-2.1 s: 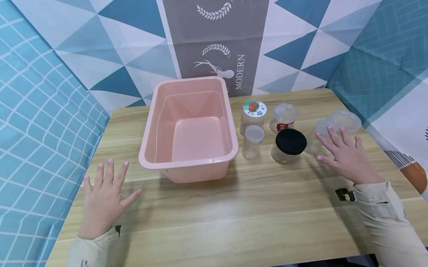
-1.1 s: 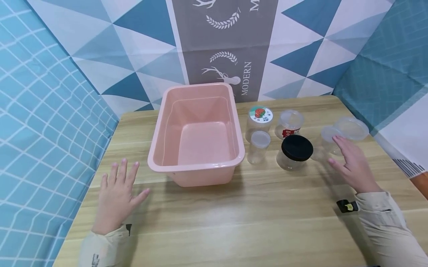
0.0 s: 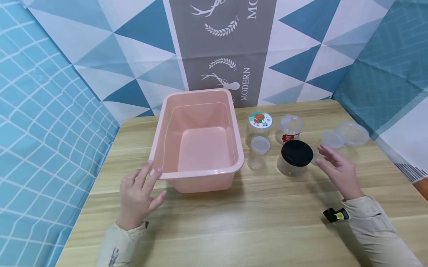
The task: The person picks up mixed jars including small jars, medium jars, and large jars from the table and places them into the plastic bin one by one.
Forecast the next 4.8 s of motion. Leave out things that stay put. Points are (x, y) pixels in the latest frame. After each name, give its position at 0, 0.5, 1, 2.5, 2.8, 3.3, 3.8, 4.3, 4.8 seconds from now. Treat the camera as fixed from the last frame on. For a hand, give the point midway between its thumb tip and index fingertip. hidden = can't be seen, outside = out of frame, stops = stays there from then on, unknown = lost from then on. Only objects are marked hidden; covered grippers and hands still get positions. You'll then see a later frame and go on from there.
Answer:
wide clear jar with black lid: (294, 158) (294, 158) (294, 158) (294, 158) (296, 158) (298, 156) (299, 151) (303, 149) (305, 144)
right hand: (317, 152) (308, 156) (302, 156) (298, 154) (300, 154) (303, 151) (305, 146) (309, 142) (307, 137)

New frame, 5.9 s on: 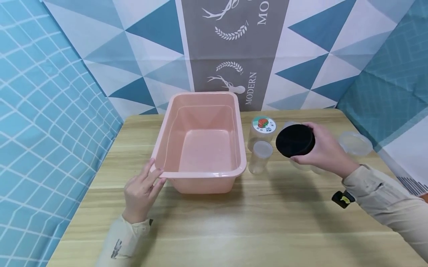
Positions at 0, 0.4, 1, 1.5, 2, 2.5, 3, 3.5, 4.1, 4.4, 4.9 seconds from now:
wide clear jar with black lid: (298, 146) (299, 143) (295, 131) (287, 128) (275, 124) (255, 122) (237, 122) (224, 125) (214, 129) (211, 131) (211, 137)
right hand: (294, 142) (292, 137) (285, 128) (276, 124) (262, 122) (242, 118) (222, 120) (210, 124) (198, 127) (194, 130) (195, 137)

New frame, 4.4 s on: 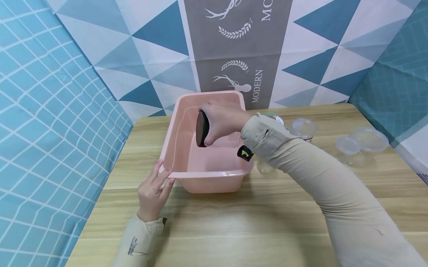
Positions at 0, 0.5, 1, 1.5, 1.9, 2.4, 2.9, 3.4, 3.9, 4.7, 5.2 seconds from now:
wide clear jar with black lid: (215, 131) (215, 137) (215, 139) (215, 165) stops
right hand: (200, 130) (201, 137) (199, 139) (194, 135) (199, 136) (211, 141) (224, 144) (241, 144) (252, 145) (265, 149) (263, 150)

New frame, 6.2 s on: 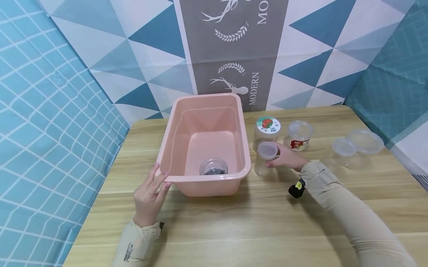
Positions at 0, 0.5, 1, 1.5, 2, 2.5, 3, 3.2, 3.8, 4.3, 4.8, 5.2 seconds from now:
slim clear jar with translucent lid: (265, 159) (264, 158) (263, 159) (264, 158) (264, 154) (264, 146) (263, 135) (264, 129) (264, 119) (264, 122) (261, 125) (254, 127)
right hand: (262, 156) (261, 160) (260, 161) (260, 159) (261, 153) (262, 146) (262, 136) (261, 131) (260, 123) (262, 124) (262, 131) (255, 131)

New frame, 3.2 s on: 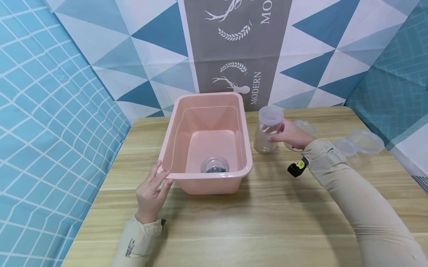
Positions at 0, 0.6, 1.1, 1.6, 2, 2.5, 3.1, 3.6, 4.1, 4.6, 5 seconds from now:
slim clear jar with translucent lid: (269, 127) (269, 117) (269, 119) (265, 121) (259, 123) (249, 121) (228, 122) (209, 120) (205, 124) (205, 129) (204, 136)
right hand: (263, 130) (263, 122) (265, 123) (265, 130) (257, 130) (249, 126) (226, 127) (204, 124) (199, 128) (198, 133) (199, 138)

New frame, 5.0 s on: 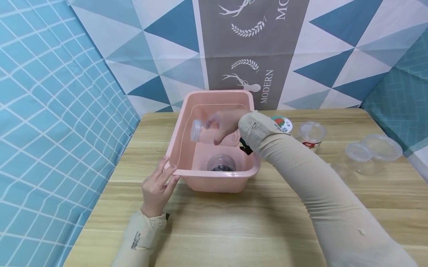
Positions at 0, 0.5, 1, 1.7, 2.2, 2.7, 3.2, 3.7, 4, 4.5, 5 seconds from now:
slim clear jar with translucent lid: (213, 133) (212, 137) (214, 136) (232, 142) stops
right hand: (208, 136) (209, 138) (212, 136) (229, 126) (247, 124) (267, 127) (274, 118) (275, 113) (276, 117) (285, 122) (284, 127)

